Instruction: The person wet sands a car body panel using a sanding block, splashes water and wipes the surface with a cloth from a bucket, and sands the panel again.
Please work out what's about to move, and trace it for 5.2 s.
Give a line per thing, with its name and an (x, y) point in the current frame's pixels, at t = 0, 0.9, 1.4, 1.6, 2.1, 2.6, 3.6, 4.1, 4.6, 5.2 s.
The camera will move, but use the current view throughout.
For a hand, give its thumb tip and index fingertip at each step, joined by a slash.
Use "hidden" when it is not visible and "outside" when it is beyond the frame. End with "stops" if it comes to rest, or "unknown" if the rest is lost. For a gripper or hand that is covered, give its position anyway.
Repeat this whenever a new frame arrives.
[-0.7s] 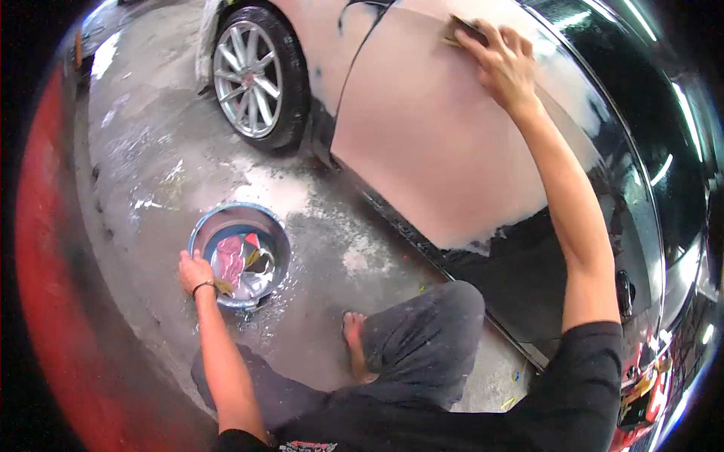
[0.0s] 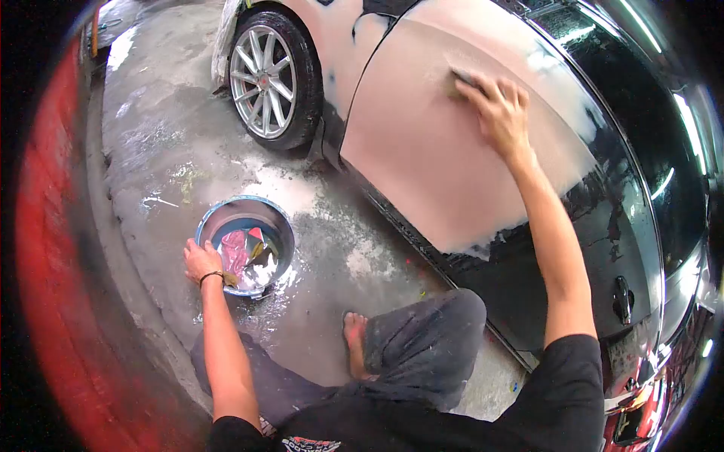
sanding block with sandpaper: (471, 86) (473, 51) (469, 80) (494, 121) (504, 130) (491, 100) (468, 72) (436, 51) (421, 92) (372, 63)
right hand: (481, 109)/(461, 88) (493, 74)/(468, 51) (484, 100)/(465, 75) (504, 137)/(502, 111) (514, 145)/(516, 135) (508, 109)/(503, 96) (487, 79)/(478, 67) (450, 55)/(444, 46) (438, 96)/(431, 87) (389, 67)/(385, 61)

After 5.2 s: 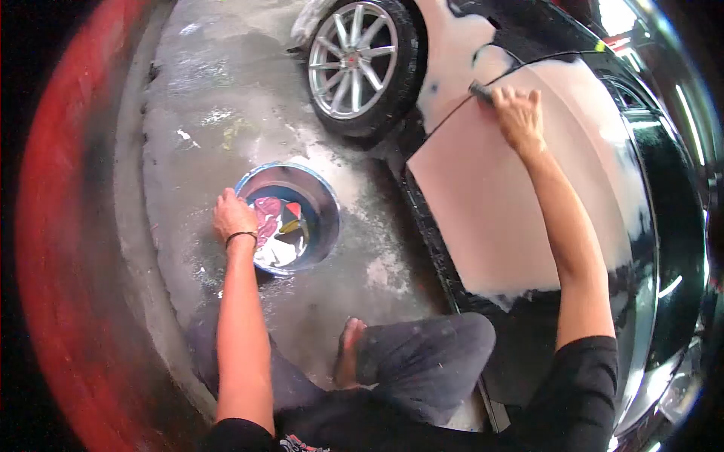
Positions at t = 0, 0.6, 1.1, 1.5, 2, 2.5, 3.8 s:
sanding block with sandpaper: (486, 95) (516, 84) (547, 162) (562, 273) (578, 279) (577, 267) (472, 352)
blue-rimmed bucket: (286, 218) (286, 218) (286, 218) (286, 218) (287, 218) (276, 212) (415, 366)
pink cloth: (267, 219) (267, 219) (267, 219) (267, 219) (270, 220) (267, 221) (398, 356)
left hand: (238, 199)/(230, 194) (239, 198)/(230, 192) (236, 197)/(227, 192) (237, 193)/(228, 185) (359, 246)/(333, 226) (337, 217)/(317, 207) (419, 384)/(411, 383)
right hand: (501, 106)/(499, 99) (530, 94)/(527, 84) (560, 175)/(558, 164) (570, 278)/(571, 266) (585, 283)/(589, 271) (583, 281)/(583, 275) (481, 347)/(467, 344)

